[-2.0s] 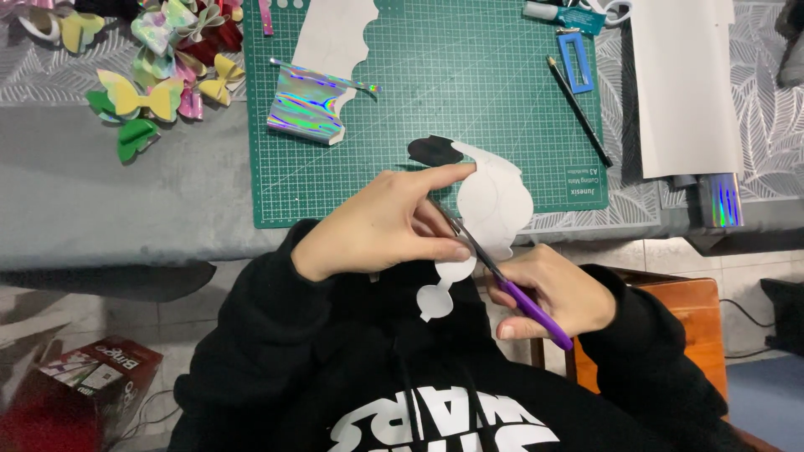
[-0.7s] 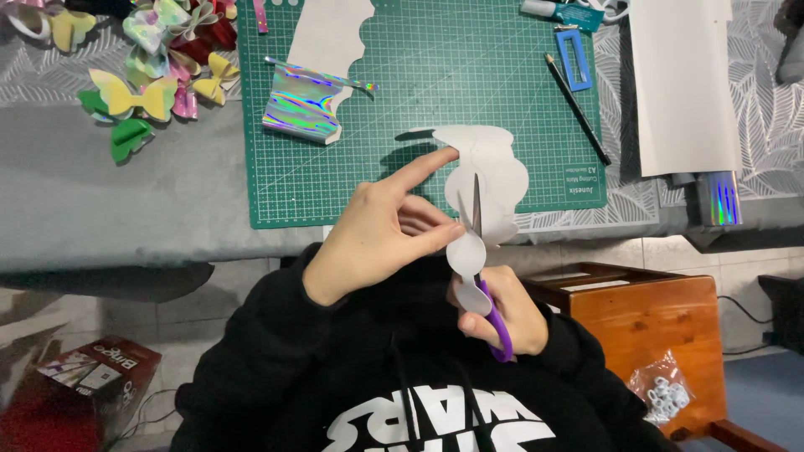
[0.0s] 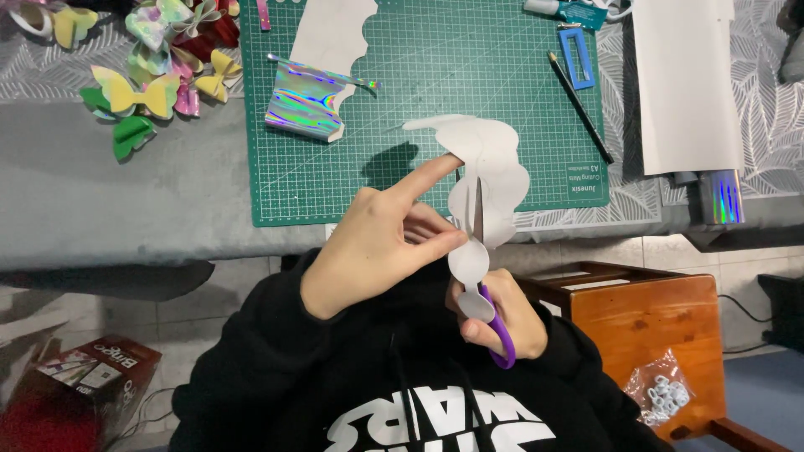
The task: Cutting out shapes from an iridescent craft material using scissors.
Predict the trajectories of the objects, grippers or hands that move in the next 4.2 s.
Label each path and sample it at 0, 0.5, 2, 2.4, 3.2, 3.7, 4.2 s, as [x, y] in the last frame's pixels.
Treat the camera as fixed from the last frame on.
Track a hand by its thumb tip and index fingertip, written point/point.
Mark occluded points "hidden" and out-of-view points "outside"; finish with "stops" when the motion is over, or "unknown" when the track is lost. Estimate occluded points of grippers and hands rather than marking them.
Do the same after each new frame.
purple-handled scissors: [482, 275] [479, 268] [485, 267] [485, 267] [482, 265] [488, 261] [491, 261]
scalloped iridescent sheet with white backing: [485, 196] [491, 205] [490, 193] [489, 192] [488, 191] [484, 179] [486, 180]
left hand: [459, 240]/[458, 157] [463, 235]/[467, 161] [468, 227]/[461, 150] [469, 228]/[461, 148] [467, 204]/[465, 149] [473, 209]/[459, 159] [474, 213]/[463, 165]
right hand: [466, 330]/[463, 312] [455, 324]/[474, 308] [459, 315]/[461, 287] [457, 312]/[466, 293] [454, 311]/[472, 294] [459, 311]/[463, 289] [464, 313]/[470, 291]

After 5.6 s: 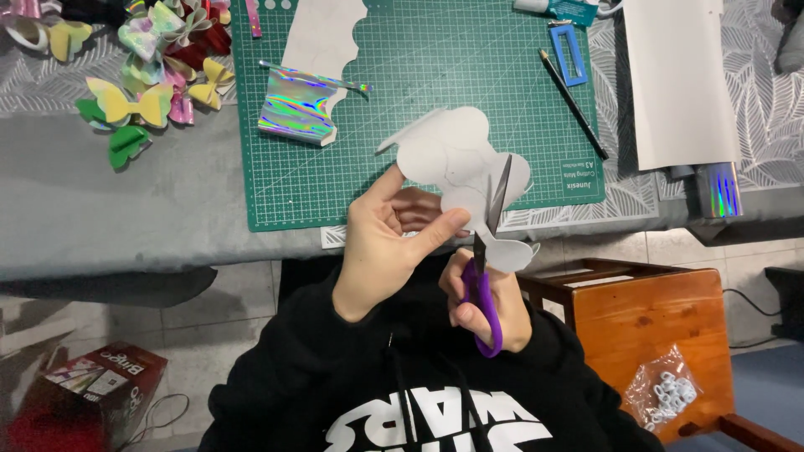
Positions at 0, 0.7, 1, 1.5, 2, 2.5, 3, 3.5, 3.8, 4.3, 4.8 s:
left hand: [460, 218]/[450, 166] [461, 225]/[450, 164] [457, 230]/[450, 163] [458, 223]/[437, 148] [452, 226]/[443, 153] [451, 230]/[443, 157] [454, 221]/[424, 142] [454, 231]/[431, 144] [452, 231]/[432, 142] [452, 234]/[437, 147] [449, 238]/[442, 145]
right hand: [460, 313]/[463, 297] [473, 320]/[465, 289] [472, 323]/[476, 302] [461, 313]/[464, 288] [463, 311]/[463, 292] [466, 319]/[472, 302] [467, 317]/[470, 298] [465, 319]/[474, 297] [469, 325]/[480, 305] [471, 325]/[487, 305] [478, 322]/[470, 292]

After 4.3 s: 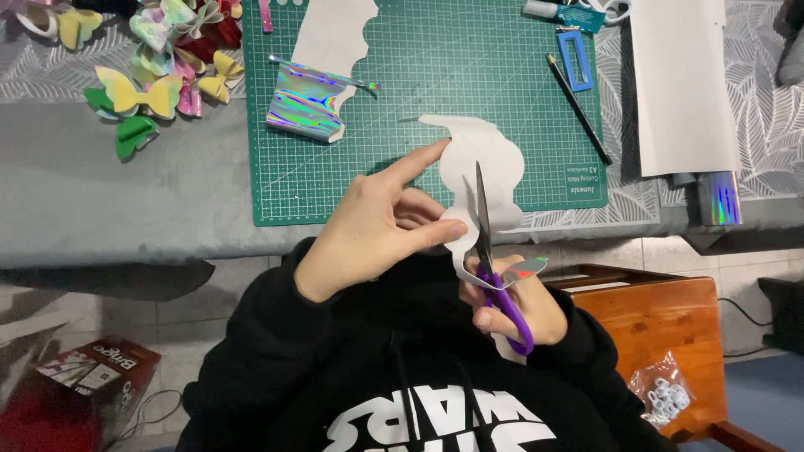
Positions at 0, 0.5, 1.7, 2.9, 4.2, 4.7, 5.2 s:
scalloped iridescent sheet with white backing: [479, 183] [482, 186] [493, 194] [490, 206] [490, 192] [478, 178] [478, 185]
left hand: [460, 232]/[446, 144] [456, 235]/[452, 142] [456, 233]/[470, 147] [462, 240]/[480, 153] [455, 225]/[478, 151] [454, 228]/[452, 153] [454, 234]/[450, 160]
right hand: [476, 323]/[490, 304] [482, 320]/[474, 291] [486, 322]/[470, 297] [496, 324]/[475, 288] [473, 321]/[476, 299] [467, 317]/[474, 307] [465, 324]/[476, 312]

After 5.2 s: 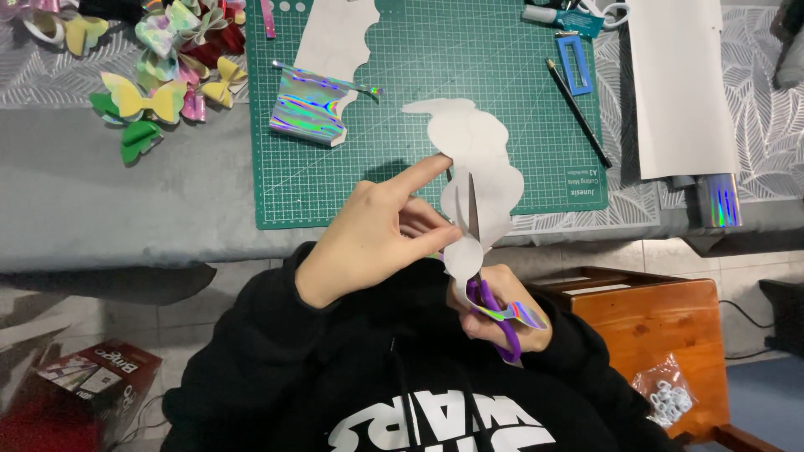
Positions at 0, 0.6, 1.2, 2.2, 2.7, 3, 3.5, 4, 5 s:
purple-handled scissors: [476, 271] [475, 269] [479, 266] [480, 266] [481, 265] [476, 262] [480, 259] [472, 256] [471, 256]
scalloped iridescent sheet with white backing: [477, 187] [478, 197] [478, 183] [480, 178] [482, 180] [476, 172] [469, 166] [459, 167] [452, 169]
left hand: [453, 236]/[449, 162] [455, 238]/[447, 163] [459, 220]/[457, 149] [463, 224]/[458, 146] [464, 226]/[461, 148] [461, 204]/[458, 150] [459, 207]/[448, 151] [459, 214]/[446, 170] [456, 221]/[445, 184]
right hand: [464, 325]/[476, 313] [453, 319]/[468, 301] [451, 313]/[461, 291] [454, 313]/[465, 291] [454, 311]/[465, 290] [449, 310]/[462, 287] [450, 307]/[466, 286] [449, 309]/[448, 291] [457, 315]/[445, 291]

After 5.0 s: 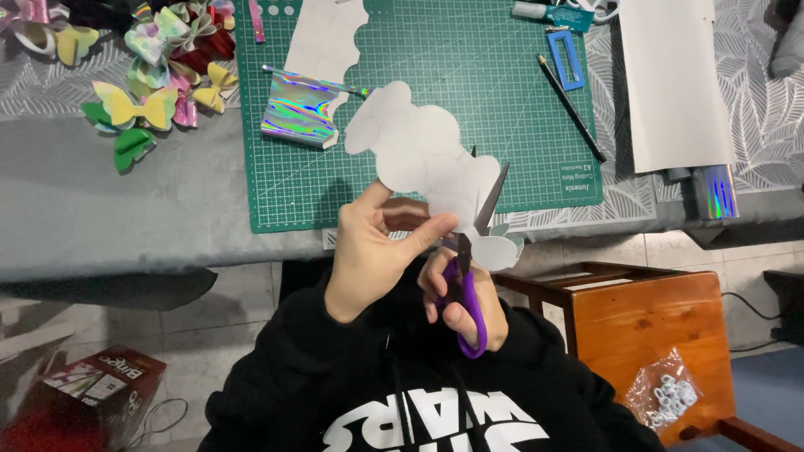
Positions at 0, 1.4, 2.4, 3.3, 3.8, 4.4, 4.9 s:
purple-handled scissors: [465, 256] [472, 260] [478, 264] [482, 267] stops
scalloped iridescent sheet with white backing: [442, 171] [448, 174] [457, 175] [464, 181] [469, 180] [475, 178] [478, 181]
left hand: [448, 222]/[437, 185] [449, 224]/[439, 176] [455, 230]/[431, 142] [454, 238]/[427, 150] [456, 235]/[435, 144] [455, 241]/[446, 146] [453, 242]/[445, 150]
right hand: [451, 316]/[441, 292] [458, 316]/[453, 289] [459, 321]/[461, 298] [471, 331]/[478, 311] [461, 327]/[475, 304] [474, 334]/[477, 302] [474, 333]/[481, 305]

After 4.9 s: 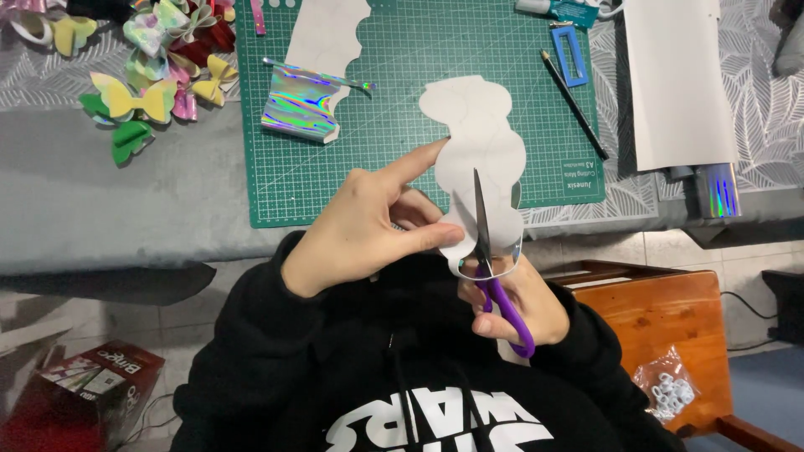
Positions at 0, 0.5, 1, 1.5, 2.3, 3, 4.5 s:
scalloped iridescent sheet with white backing: [481, 175] [484, 176] [489, 181] [491, 187] [491, 189] [488, 193] [457, 212]
left hand: [455, 236]/[448, 142] [452, 225]/[453, 136] [453, 231]/[462, 135] [456, 236]/[468, 144] [452, 234]/[475, 148] [451, 235]/[476, 146] [437, 210]/[445, 149]
right hand: [476, 329]/[483, 301] [473, 327]/[500, 303] [486, 323]/[495, 294] [487, 327]/[509, 301] [498, 327]/[509, 296] [497, 326]/[520, 294] [486, 321]/[500, 313]

